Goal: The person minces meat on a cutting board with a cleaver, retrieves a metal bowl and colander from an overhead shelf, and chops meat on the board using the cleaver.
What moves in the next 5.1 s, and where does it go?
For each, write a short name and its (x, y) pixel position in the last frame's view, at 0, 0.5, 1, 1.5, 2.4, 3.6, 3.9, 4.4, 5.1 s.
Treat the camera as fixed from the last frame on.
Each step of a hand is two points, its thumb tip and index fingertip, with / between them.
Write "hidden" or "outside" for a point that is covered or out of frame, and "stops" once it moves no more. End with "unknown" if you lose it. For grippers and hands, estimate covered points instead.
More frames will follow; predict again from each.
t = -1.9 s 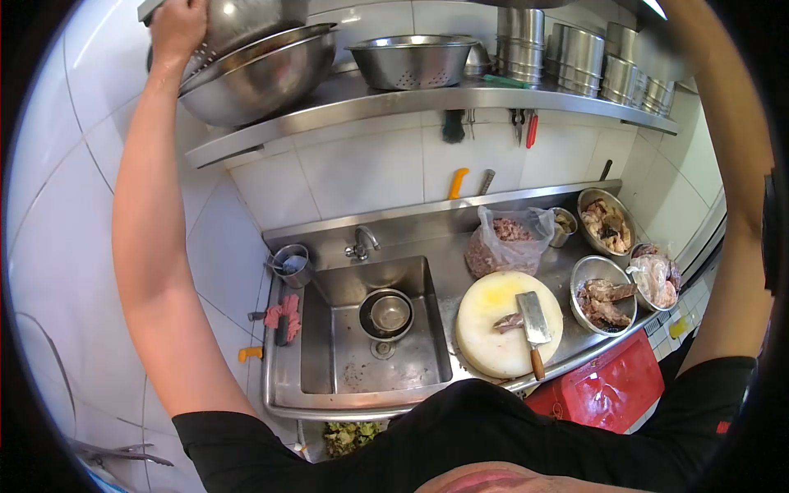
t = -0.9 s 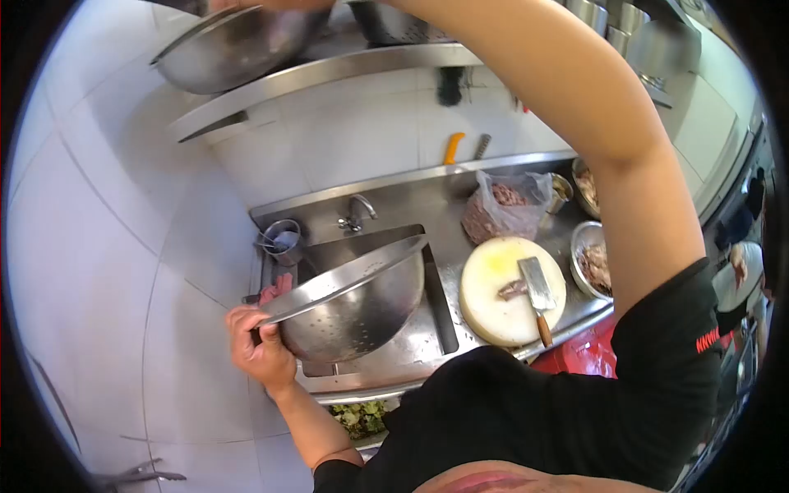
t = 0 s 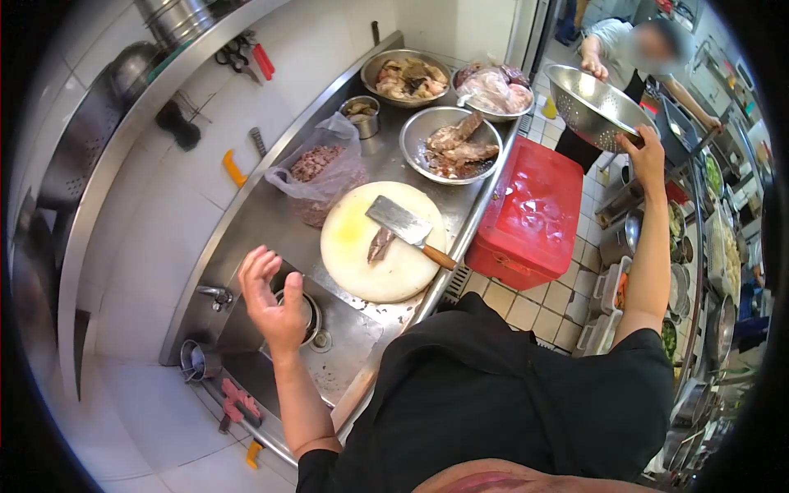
perforated steel colander: (598, 111) (602, 133) (620, 134) (620, 134) (620, 134) (620, 134) (620, 134) hidden hidden
cleaver with wooden handle: (404, 224) (404, 224) (402, 223) (430, 231) (441, 247) (430, 234) (432, 227) (431, 236) (439, 256)
dark piece of meat: (380, 244) (380, 244) (380, 242) (384, 242) (406, 246) (410, 251) (415, 246) (417, 251) (416, 253)
left hand: (295, 271)/(272, 252) (299, 277)/(293, 268) (375, 254)/(368, 247) (383, 251)/(376, 241) (405, 250)/(395, 245) (403, 263)/(396, 250) (409, 256)/(404, 243) (410, 259)/(406, 248) (407, 258)/(405, 252)
right hand: (619, 134)/(632, 132) (611, 146)/(619, 140) (437, 247)/(438, 232) (448, 257)/(452, 249) (459, 260)/(457, 263) (444, 244)/(444, 249) (444, 239)/(444, 245) (445, 248)/(443, 251) (452, 265)/(451, 267)

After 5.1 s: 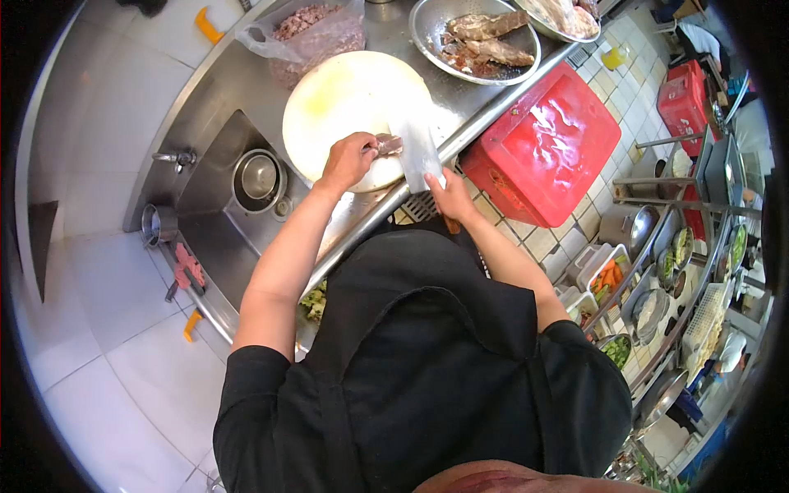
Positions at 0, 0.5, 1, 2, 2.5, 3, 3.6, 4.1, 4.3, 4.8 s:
cleaver with wooden handle: (418, 155) (405, 141) (394, 151) (366, 146) (357, 155) (431, 136) (381, 148) (408, 150) (435, 131) (419, 134)
dark piece of meat: (386, 145) (385, 143) (384, 143) (370, 141) (328, 137) (336, 133) stops
pale pink piece of meat: hidden hidden hidden hidden (381, 140) (386, 136) (404, 136) (404, 136) (404, 136) (416, 137)
left hand: (373, 149)/(373, 142) (372, 149)/(372, 142) (369, 151)/(368, 144) (357, 154)/(354, 148) (332, 148)/(323, 131) (379, 152)/(376, 131) (366, 157)/(359, 150) (299, 304)/(291, 306) (296, 266)/(285, 262) (378, 147)/(378, 134)
right hand: (426, 173)/(425, 173) (416, 154)/(419, 148) (408, 159)/(414, 153) (382, 164)/(395, 160) (380, 166)/(388, 161) (442, 159)/(439, 160) (410, 169)/(409, 162) (424, 162)/(421, 157) (445, 152)/(441, 155) (433, 154)/(430, 154)

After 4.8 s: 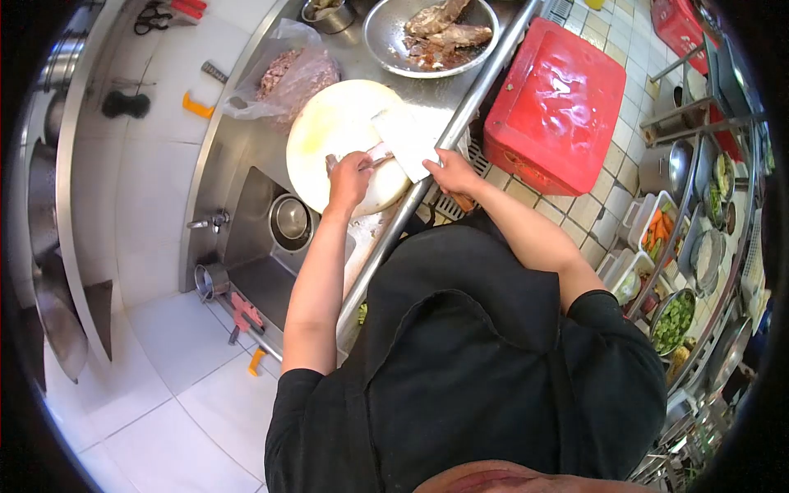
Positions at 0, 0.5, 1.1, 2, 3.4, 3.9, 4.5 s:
cleaver with wooden handle: (406, 144) (403, 142) (405, 137) (411, 157) (399, 165) (395, 170) (390, 182)
pale pink piece of meat: (378, 155) (381, 152) (374, 147) (370, 153) (362, 163) (358, 167) (349, 163)
right hand: (423, 160)/(423, 159) (420, 160)/(421, 159) (418, 156)/(419, 150) (424, 172)/(427, 169) (414, 181)/(418, 182) (409, 187)/(415, 182) (404, 194)/(415, 189)

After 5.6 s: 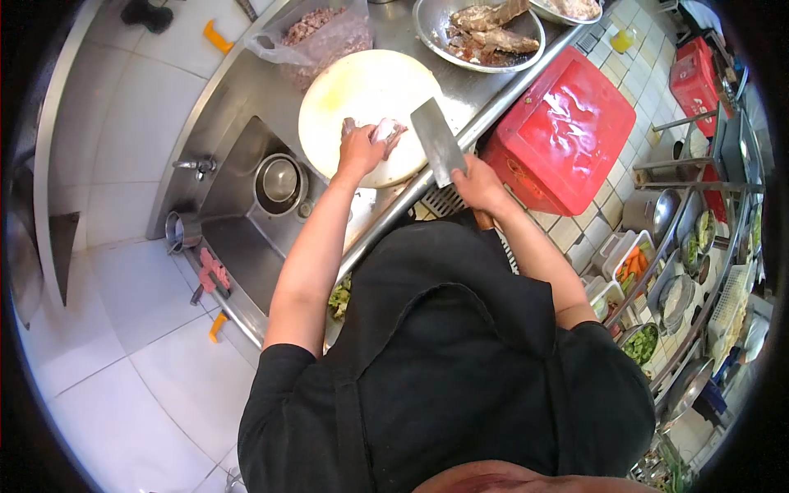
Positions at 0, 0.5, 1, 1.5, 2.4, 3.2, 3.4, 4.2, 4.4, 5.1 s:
cleaver with wooden handle: (439, 144) (416, 121) (416, 143) (401, 134) (387, 119) (400, 131) (400, 132) (394, 138) stops
left hand: (383, 139)/(375, 127) (384, 144)/(361, 119) (399, 161)/(382, 123) (389, 142)/(388, 131) (387, 143)/(384, 131) (387, 145)/(395, 131) (388, 145)/(396, 133) (387, 144)/(383, 133) stops
right hand: (454, 166)/(457, 160) (440, 144)/(446, 141) (445, 167)/(450, 163) (434, 165)/(435, 157) (421, 152)/(423, 145) (435, 162)/(436, 156) (436, 165)/(437, 157) (432, 175)/(432, 164) stops

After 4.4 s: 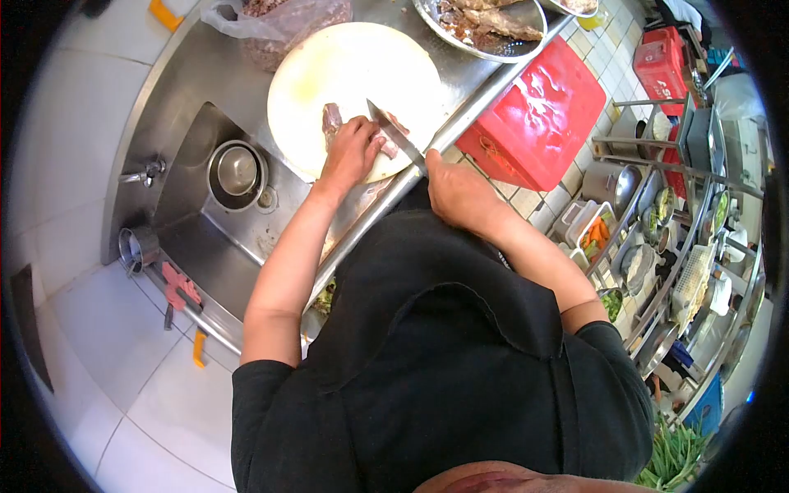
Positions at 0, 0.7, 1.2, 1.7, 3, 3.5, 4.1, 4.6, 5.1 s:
cleaver with wooden handle: (397, 133) (398, 136) (386, 132) (396, 145) (387, 142) (380, 134) (380, 131) (392, 138) (391, 147)
right hand: (440, 177)/(438, 166) (442, 179)/(441, 166) (427, 175)/(426, 166) (440, 187)/(439, 174) (433, 185)/(430, 170) (421, 176)/(421, 167) (420, 169)/(419, 161) (435, 178)/(431, 161) (438, 183)/(436, 173)

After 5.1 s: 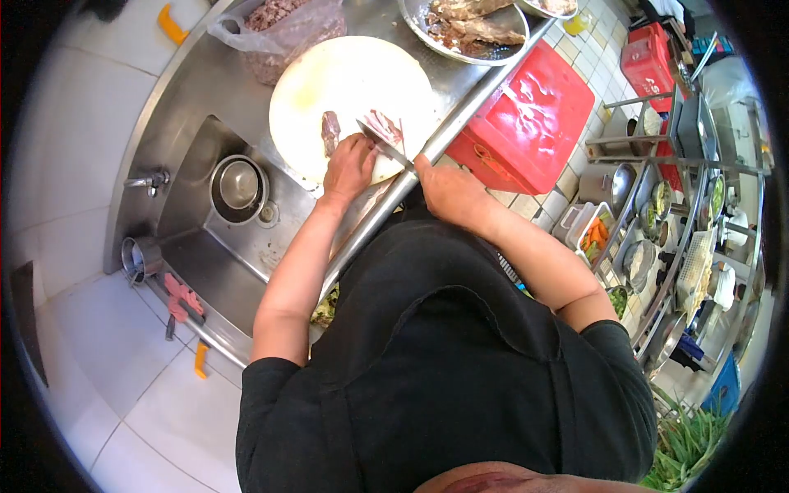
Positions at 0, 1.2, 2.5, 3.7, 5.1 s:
cleaver with wooden handle: (387, 147) (390, 148) (445, 103) (467, 128) (403, 163)
dark piece of meat: (330, 132) (330, 132) (330, 132) (330, 132) (342, 149)
left hand: (375, 149)/(370, 140) (372, 148)/(370, 142) (407, 142)/(421, 134) (405, 127)/(408, 120) (333, 155)/(328, 129)
right hand: (433, 179)/(430, 170) (437, 179)/(433, 167) (465, 134)/(472, 126) (482, 158)/(484, 156) (440, 181)/(439, 171)

